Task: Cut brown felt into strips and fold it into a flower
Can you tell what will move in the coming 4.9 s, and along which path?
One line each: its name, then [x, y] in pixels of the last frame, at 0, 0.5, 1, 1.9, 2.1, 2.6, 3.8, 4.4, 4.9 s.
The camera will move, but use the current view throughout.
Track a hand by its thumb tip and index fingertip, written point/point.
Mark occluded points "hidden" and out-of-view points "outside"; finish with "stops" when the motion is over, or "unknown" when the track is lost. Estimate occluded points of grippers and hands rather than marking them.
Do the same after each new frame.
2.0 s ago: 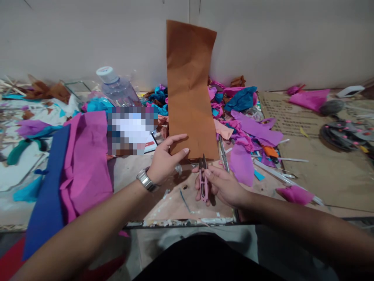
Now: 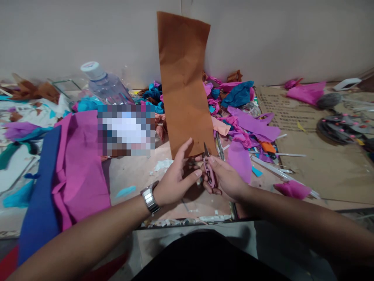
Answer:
right hand: [207, 156]/[196, 159] [205, 158]/[196, 164] [205, 162]/[195, 164] [205, 162]/[199, 167] stops

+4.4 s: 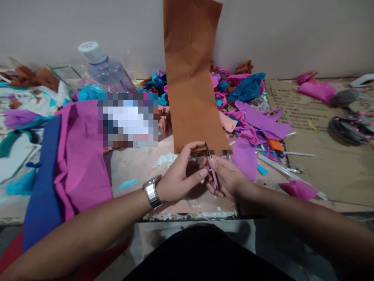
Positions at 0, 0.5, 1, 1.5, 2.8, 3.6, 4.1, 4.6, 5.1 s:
pink thread snips: [211, 166] [211, 166] [212, 166] [213, 164] [213, 164] [214, 158] [211, 161] [214, 157] [214, 154]
left hand: [207, 174]/[205, 145] [207, 172]/[205, 151] [208, 172]/[204, 157] [208, 173]/[205, 158] [209, 175]/[207, 159] [207, 173]/[204, 160] [208, 173]/[204, 158] [208, 174]/[204, 160] [208, 175]/[204, 162]
right hand: [209, 159]/[204, 165] [208, 158]/[205, 164] [209, 157]/[206, 163] [210, 155]/[206, 162] [211, 153]/[208, 163] [214, 149]/[207, 162] [211, 158]/[201, 162] [214, 154]/[204, 160] [214, 151]/[210, 163]

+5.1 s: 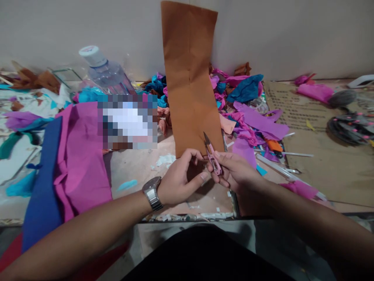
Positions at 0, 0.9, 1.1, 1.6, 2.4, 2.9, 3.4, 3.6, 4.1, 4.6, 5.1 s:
left hand: [206, 176]/[202, 162] [191, 145]/[185, 133] [194, 149]/[191, 137] stops

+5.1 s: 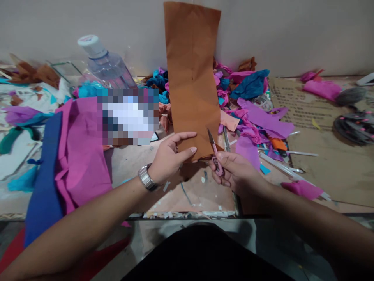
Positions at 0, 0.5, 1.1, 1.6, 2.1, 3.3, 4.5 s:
brown felt sheet: [192, 81] [192, 81] [192, 82] [192, 81] [192, 81] [193, 83] [194, 90]
left hand: [196, 148]/[195, 135] [197, 148]/[196, 135] [196, 149]/[196, 135] [197, 149]/[196, 135] [198, 149]/[196, 135] [199, 151]/[197, 136] [202, 154]/[200, 139]

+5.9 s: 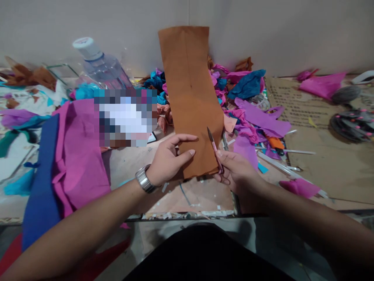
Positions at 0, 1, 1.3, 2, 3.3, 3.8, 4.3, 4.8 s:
brown felt sheet: [193, 101] [194, 102] [194, 102] [193, 102] [194, 103] [197, 108] [197, 110] [198, 111]
left hand: [196, 151]/[195, 140] [197, 154]/[197, 142] [197, 152]/[196, 140] [196, 151]/[193, 135] [197, 152]/[194, 136] [196, 158]/[199, 141] [198, 160]/[201, 144] [195, 149]/[193, 133]
right hand: [215, 152]/[213, 164] [214, 152]/[213, 163] [214, 151]/[213, 163] [215, 152]/[211, 162] [215, 151]/[210, 160] [215, 149]/[216, 162] [215, 149]/[211, 159] [215, 150]/[207, 157]

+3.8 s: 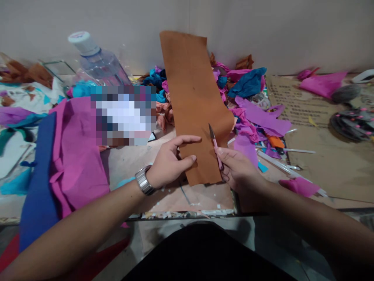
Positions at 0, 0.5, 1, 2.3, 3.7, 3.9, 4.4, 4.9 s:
brown felt sheet: [197, 106] [198, 108] [198, 110] [198, 112] [200, 117] stops
left hand: [196, 157]/[199, 140] [198, 159]/[201, 142] [195, 148]/[193, 131] [197, 153]/[197, 136] [201, 160]/[203, 144] stops
right hand: [215, 148]/[217, 161] [215, 148]/[212, 158] [215, 149]/[207, 156] [215, 149]/[212, 160] [215, 147]/[207, 155] [215, 148]/[207, 156] [216, 147]/[209, 156] [215, 147]/[205, 153]

